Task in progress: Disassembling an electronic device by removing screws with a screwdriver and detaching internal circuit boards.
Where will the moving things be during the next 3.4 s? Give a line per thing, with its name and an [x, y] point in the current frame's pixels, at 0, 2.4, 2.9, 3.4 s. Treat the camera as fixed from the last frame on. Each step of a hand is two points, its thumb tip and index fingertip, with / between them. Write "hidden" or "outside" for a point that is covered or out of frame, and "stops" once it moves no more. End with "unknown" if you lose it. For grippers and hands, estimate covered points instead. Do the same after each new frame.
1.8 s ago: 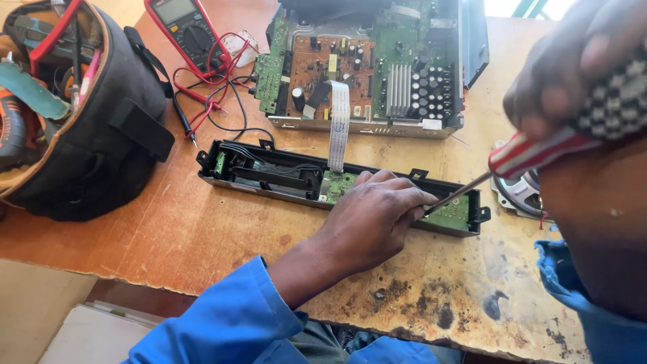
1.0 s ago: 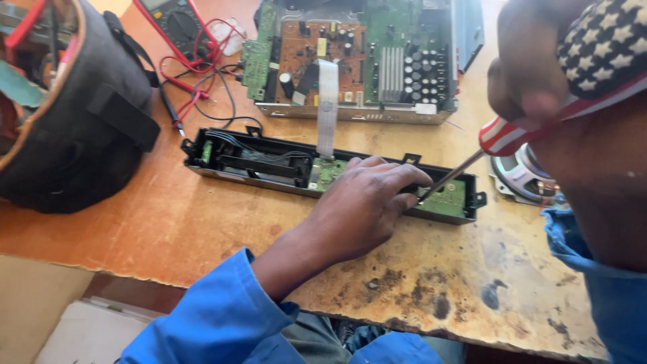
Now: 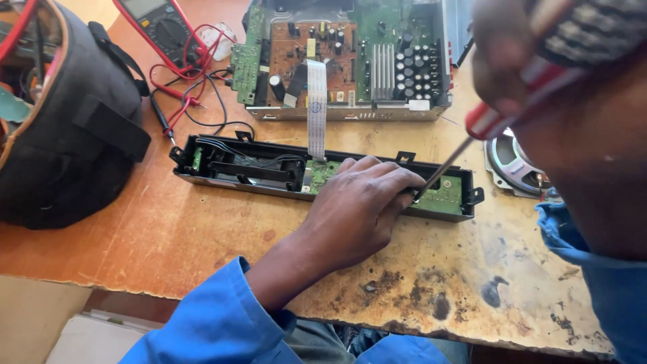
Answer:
screwdriver with stars-and-stripes handle: [497, 113] hidden [504, 93] [502, 92]
left hand: [408, 198]/[421, 188] [409, 204]/[425, 186] [400, 197]/[423, 185] [392, 194]/[422, 185]

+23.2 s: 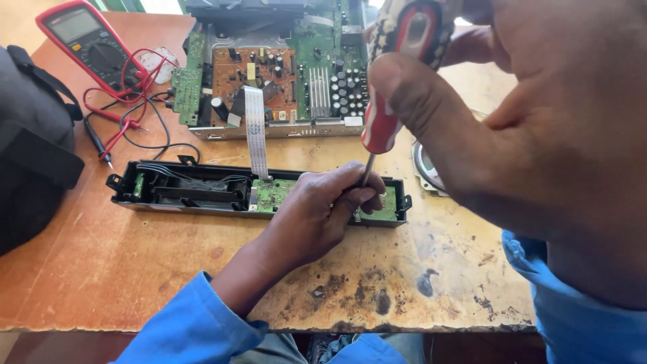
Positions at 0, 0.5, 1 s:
left hand: [367, 189]/[374, 196] [366, 194]/[377, 200] [362, 246]/[370, 190]

